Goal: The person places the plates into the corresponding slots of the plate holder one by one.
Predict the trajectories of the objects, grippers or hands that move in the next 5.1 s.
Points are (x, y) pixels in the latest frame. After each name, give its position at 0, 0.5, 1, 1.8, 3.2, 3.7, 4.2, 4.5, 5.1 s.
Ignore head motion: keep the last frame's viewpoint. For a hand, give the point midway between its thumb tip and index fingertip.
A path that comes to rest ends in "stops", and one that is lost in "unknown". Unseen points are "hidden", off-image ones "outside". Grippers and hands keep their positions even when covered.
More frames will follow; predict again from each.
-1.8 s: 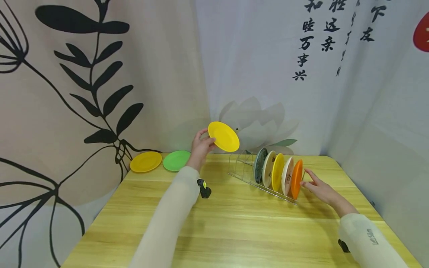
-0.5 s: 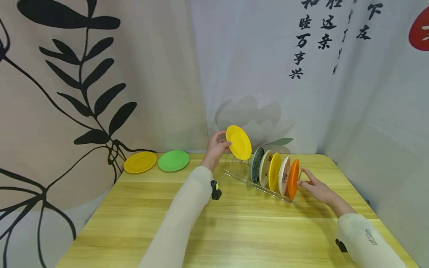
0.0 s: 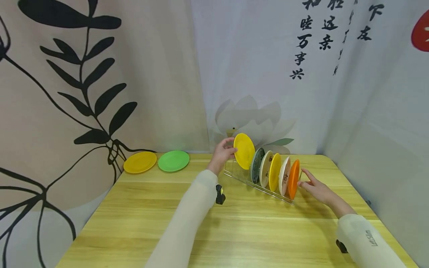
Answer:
yellow plate: (244, 151) (247, 162) stops
left hand: (233, 144) (235, 147) (225, 149) (192, 153) (157, 169) (159, 168) stops

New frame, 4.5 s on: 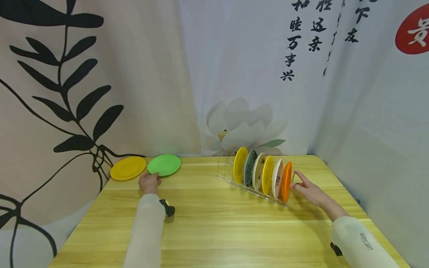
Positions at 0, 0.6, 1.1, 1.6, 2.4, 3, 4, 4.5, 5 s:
green plate: (164, 165) (163, 166) (162, 167) (160, 169) (160, 168) (167, 161) (193, 149) (206, 145) (217, 145)
left hand: (149, 173) (150, 172) (151, 171) (146, 173) (143, 169) (149, 161) (175, 146) (189, 142) (202, 141)

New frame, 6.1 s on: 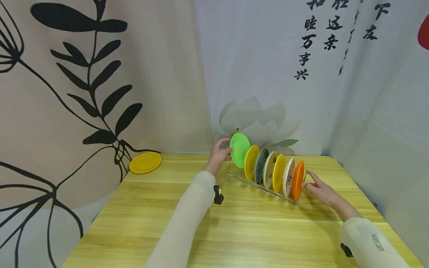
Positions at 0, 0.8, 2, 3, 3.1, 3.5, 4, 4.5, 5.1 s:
green plate: (240, 150) (242, 159) stops
left hand: (227, 144) (222, 147) (158, 159) (134, 171) (134, 171) (134, 169) (135, 167) (133, 169) (136, 172)

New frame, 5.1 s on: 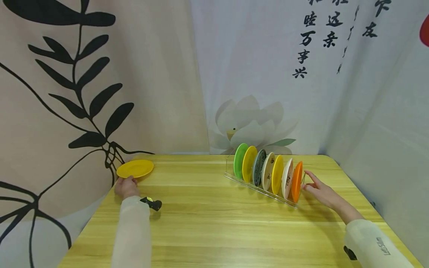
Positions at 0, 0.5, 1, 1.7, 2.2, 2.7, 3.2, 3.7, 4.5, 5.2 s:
yellow plate: (135, 169) (136, 168) (137, 167) (146, 159) (160, 155) (176, 151) (193, 144) (210, 142) (227, 145) (233, 157)
left hand: (128, 176) (130, 175) (125, 172) (131, 161) (144, 156) (159, 150) (176, 141) (194, 139) (213, 140) (221, 147)

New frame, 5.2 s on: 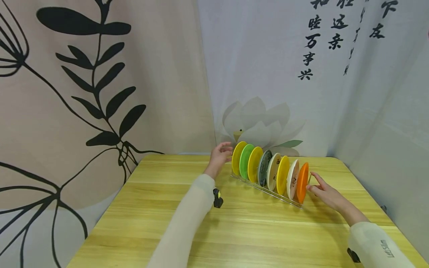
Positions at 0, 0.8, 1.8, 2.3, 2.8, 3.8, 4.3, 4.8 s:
yellow plate: (254, 165) (254, 165) (251, 160) (248, 156) (247, 151) (253, 148) stops
green plate: (245, 161) (245, 161) (243, 155) (242, 151) (243, 146) (251, 142) stops
yellow plate: (238, 158) (238, 158) (236, 151) (236, 147) (240, 142) (250, 138) stops
wire plate rack with plates: (269, 181) (269, 181) (268, 181) (264, 180) (260, 179) stops
left hand: (227, 147) (234, 162) (240, 169) (244, 173) (245, 177) (237, 184) stops
right hand: (306, 179) (305, 178) (298, 184) (290, 191) (280, 195) (269, 200) stops

